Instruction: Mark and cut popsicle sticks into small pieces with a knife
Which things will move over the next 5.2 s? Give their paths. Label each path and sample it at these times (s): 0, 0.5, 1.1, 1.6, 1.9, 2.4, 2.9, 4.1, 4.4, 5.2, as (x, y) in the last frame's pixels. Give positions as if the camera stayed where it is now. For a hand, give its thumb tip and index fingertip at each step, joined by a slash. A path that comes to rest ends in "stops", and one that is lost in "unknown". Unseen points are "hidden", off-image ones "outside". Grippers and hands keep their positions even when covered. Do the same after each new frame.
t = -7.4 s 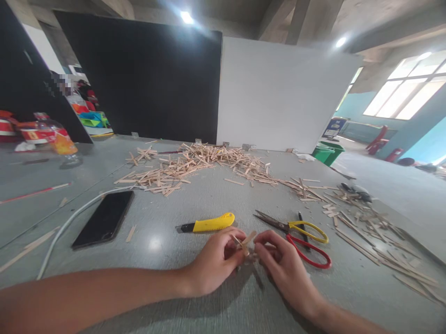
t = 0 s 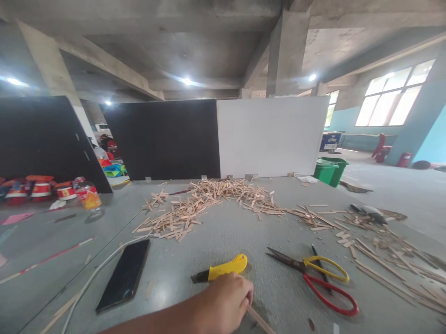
wooden popsicle stick: (258, 318) (262, 327) (258, 318) (256, 319) (257, 319) (249, 312) (247, 307) stops
black pen: (321, 269) (321, 269) (321, 269) (311, 254) (287, 223) (281, 270) (281, 289) (281, 293) (284, 301) (285, 305)
scissors with red and yellow handles: (308, 269) (308, 269) (308, 269) (301, 267) stops
left hand: (244, 303)/(250, 312) (256, 333)/(261, 322) (261, 333)/(256, 323) outside/(260, 326) outside/(261, 328) outside/(258, 321) outside/(256, 317) outside/(259, 321) stops

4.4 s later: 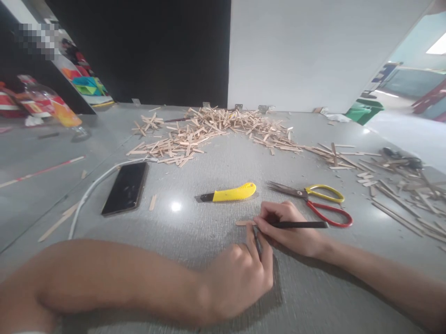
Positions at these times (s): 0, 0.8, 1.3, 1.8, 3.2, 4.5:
black pen: (297, 225) (298, 228) (297, 228) (296, 219) (297, 197) (306, 198)
left hand: (251, 259)/(262, 234) (252, 258)/(262, 234) (251, 259)/(262, 234) (254, 258)/(261, 234) (266, 250)/(267, 226) (355, 300)/(332, 313)
right hand: (253, 220)/(269, 232) (254, 222)/(269, 232) (253, 221)/(269, 231) (253, 218)/(267, 228) (262, 193)/(274, 209) (264, 195)/(276, 211)

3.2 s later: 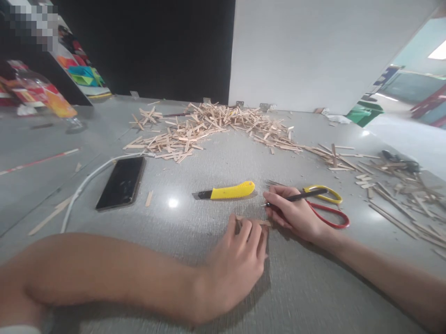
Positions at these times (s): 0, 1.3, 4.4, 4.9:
left hand: (263, 250)/(264, 225) (358, 307)/(332, 319) unknown

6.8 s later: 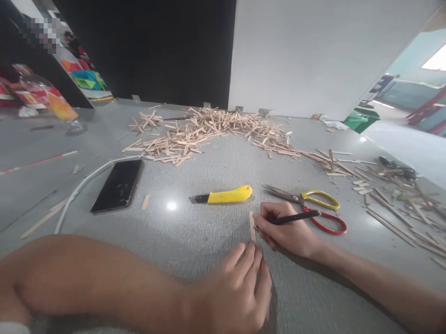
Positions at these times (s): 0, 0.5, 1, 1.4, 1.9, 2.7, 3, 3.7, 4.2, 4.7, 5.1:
left hand: (268, 292)/(266, 264) (275, 298)/(269, 267) (274, 295)/(267, 266) (273, 296)/(268, 266) (258, 240)/(251, 219) (262, 247)/(252, 218) stops

